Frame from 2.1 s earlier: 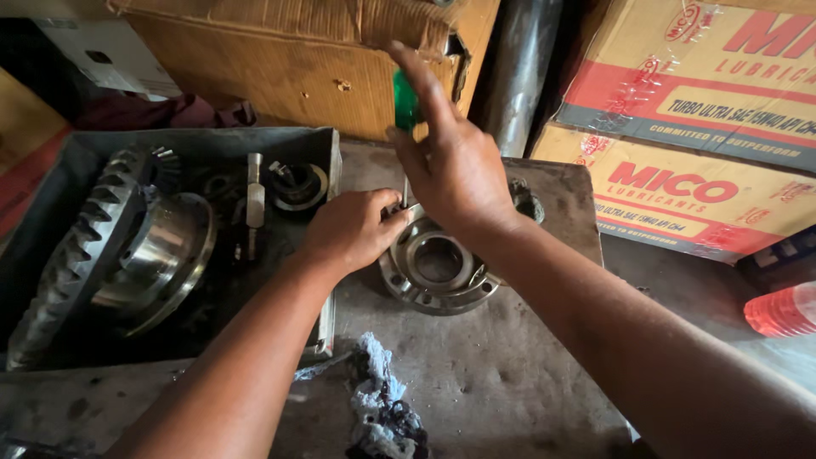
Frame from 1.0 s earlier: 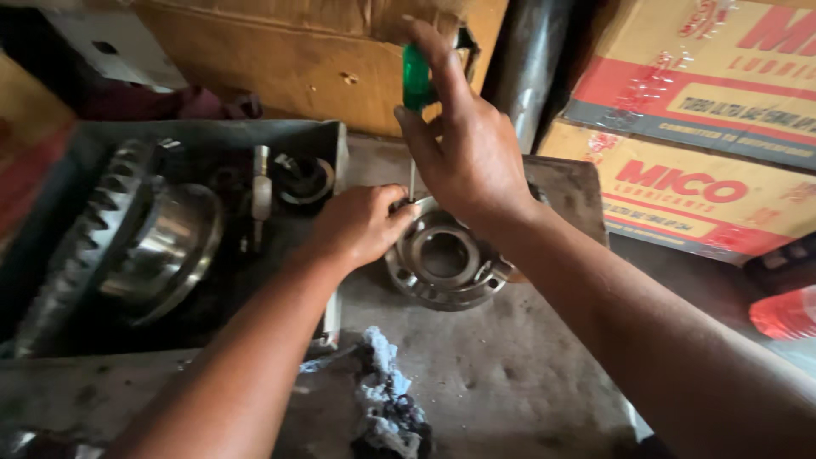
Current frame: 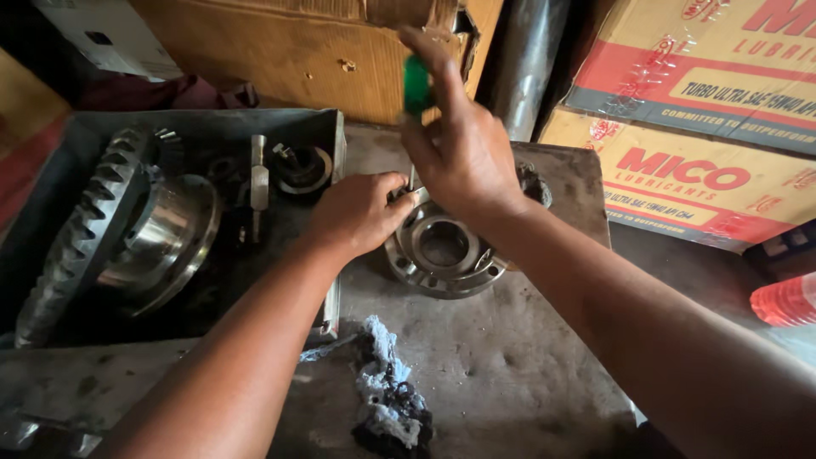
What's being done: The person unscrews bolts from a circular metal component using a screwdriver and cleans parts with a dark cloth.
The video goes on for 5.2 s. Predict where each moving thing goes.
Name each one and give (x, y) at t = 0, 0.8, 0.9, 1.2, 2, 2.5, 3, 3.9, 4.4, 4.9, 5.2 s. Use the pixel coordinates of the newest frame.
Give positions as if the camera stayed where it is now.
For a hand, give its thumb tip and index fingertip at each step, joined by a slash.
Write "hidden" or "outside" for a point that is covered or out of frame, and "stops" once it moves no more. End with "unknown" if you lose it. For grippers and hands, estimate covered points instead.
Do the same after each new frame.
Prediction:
green-handled screwdriver: (416, 102) (416, 81) (417, 93) (410, 99) (405, 80) (424, 68) (423, 80) (378, 109) (382, 116) (401, 92) (414, 81)
right hand: (406, 125)/(419, 29) (404, 105)/(423, 13) (403, 113)/(426, 17) (401, 122)/(412, 32) (384, 102)/(407, 95) (397, 83)/(424, 109) (394, 90)/(425, 117) (357, 133)/(391, 117) (358, 134)/(396, 123) (371, 102)/(394, 89) (385, 97)/(408, 104)

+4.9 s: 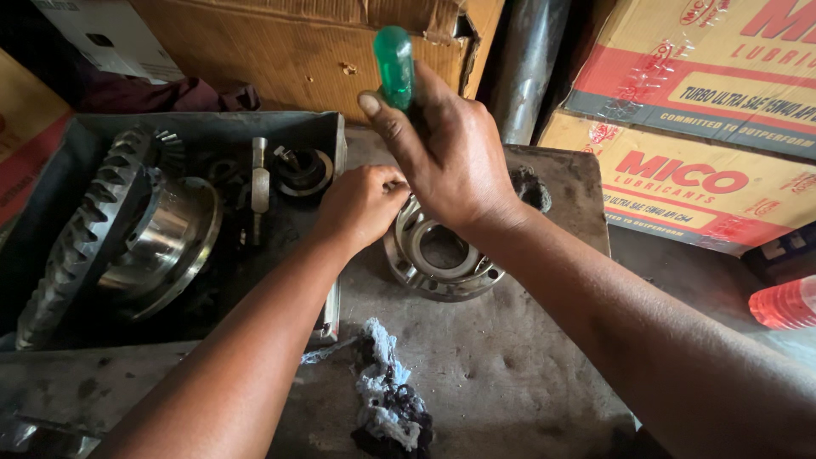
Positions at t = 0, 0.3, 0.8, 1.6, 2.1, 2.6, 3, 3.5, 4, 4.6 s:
green-handled screwdriver: (398, 93) (410, 82) (401, 110) (406, 110) (402, 109) (401, 109) (403, 112) (406, 114) (449, 77) (432, 100)
left hand: (412, 188)/(408, 186) (405, 188)/(406, 182) (410, 196)/(399, 186) (421, 204)/(404, 188) stops
right hand: (367, 103)/(390, 90) (381, 98)/(405, 105) (375, 124)/(399, 119) (375, 118)/(393, 106) (373, 121)/(400, 110) (372, 119)/(396, 110) (381, 130)/(407, 132) (380, 125)/(408, 118) (413, 77)/(420, 102) (398, 95)/(410, 118)

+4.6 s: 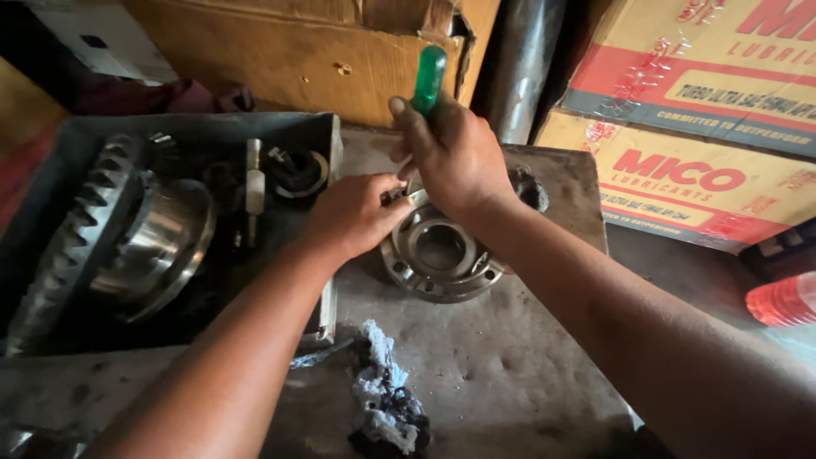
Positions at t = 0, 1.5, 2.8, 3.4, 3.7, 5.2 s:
green-handled screwdriver: (425, 102) (424, 101) (415, 82) (420, 98) (405, 103) (407, 101)
right hand: (391, 98)/(403, 120) (391, 100)/(401, 122) (387, 96)/(391, 113) (389, 106)/(395, 124) (379, 114)/(388, 131) (376, 104)/(381, 121)

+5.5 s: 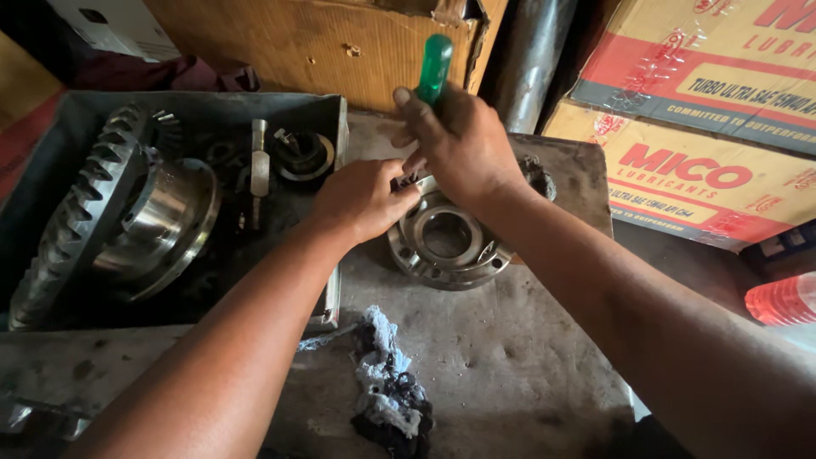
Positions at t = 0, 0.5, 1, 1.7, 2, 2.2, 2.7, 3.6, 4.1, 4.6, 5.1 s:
green-handled screwdriver: (430, 91) (405, 106) (394, 87) (398, 93) (407, 94) (402, 90) (415, 68) (405, 93) (402, 118) (402, 86) (392, 89)
right hand: (399, 93)/(405, 114) (378, 118)/(394, 121) (362, 103)/(382, 99) (367, 110)/(388, 103) (372, 103)/(393, 108) (372, 107)/(388, 113) (389, 84)/(402, 100) (378, 111)/(404, 120) (378, 134)/(398, 142) (377, 98)/(406, 108) (358, 100)/(389, 102)

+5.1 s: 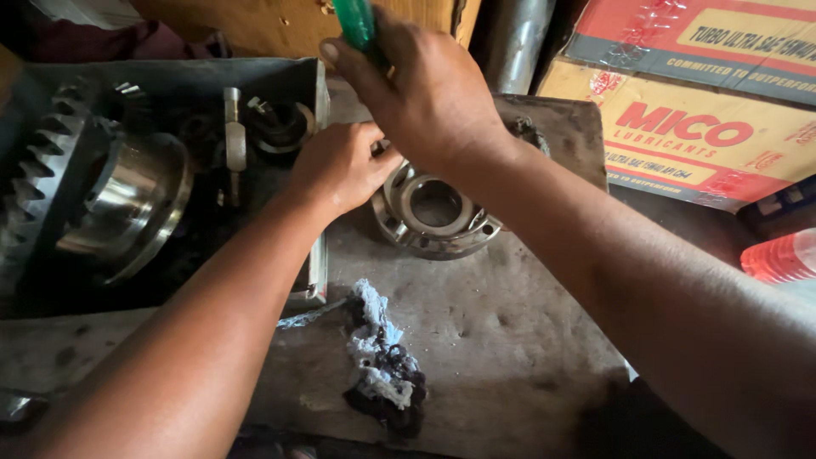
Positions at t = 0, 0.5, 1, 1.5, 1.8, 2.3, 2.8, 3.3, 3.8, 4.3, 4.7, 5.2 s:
green-handled screwdriver: (362, 36) (369, 35) (369, 24) (375, 39) (382, 39) (435, 1) (418, 88) (410, 90) (421, 3) (430, 4) outside (411, 34)
right hand: (322, 49)/(361, 52) (332, 55)/(372, 56) (342, 44)/(369, 54) (341, 54)/(372, 64) (346, 51)/(377, 59) outside/(404, 6) outside/(422, 1) outside (393, 2)/(392, 32) (394, 5)/(398, 40) (383, 6)/(389, 40) (375, 39)/(392, 69)

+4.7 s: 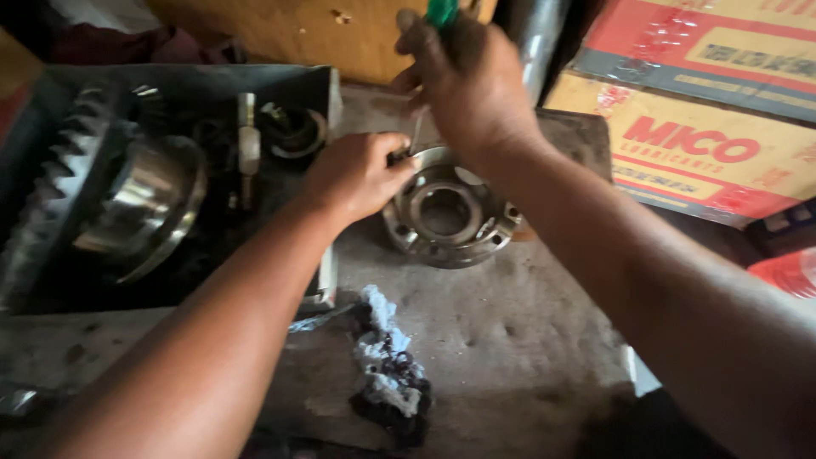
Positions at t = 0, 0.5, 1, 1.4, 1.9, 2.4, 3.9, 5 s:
green-handled screwdriver: (440, 18) (432, 50) (429, 30) (428, 43) (445, 42) (452, 28) (534, 121) outside
small dark grey cloth: (541, 145) (541, 145) (541, 145) (541, 145) (541, 145) (541, 145) (541, 145) (444, 130)
left hand: (417, 164)/(404, 145) (417, 162)/(404, 144) (418, 166)/(403, 148) (418, 167)/(410, 140) (401, 193)/(389, 150) (418, 178)/(388, 170) (412, 174)/(397, 161) (425, 143)/(426, 124)
right hand: (408, 24)/(411, 56) (398, 54)/(412, 83) (397, 39)/(403, 71) (394, 55)/(405, 84) (408, 46)/(414, 81) (416, 39)/(435, 71) (522, 135)/(551, 123) outside

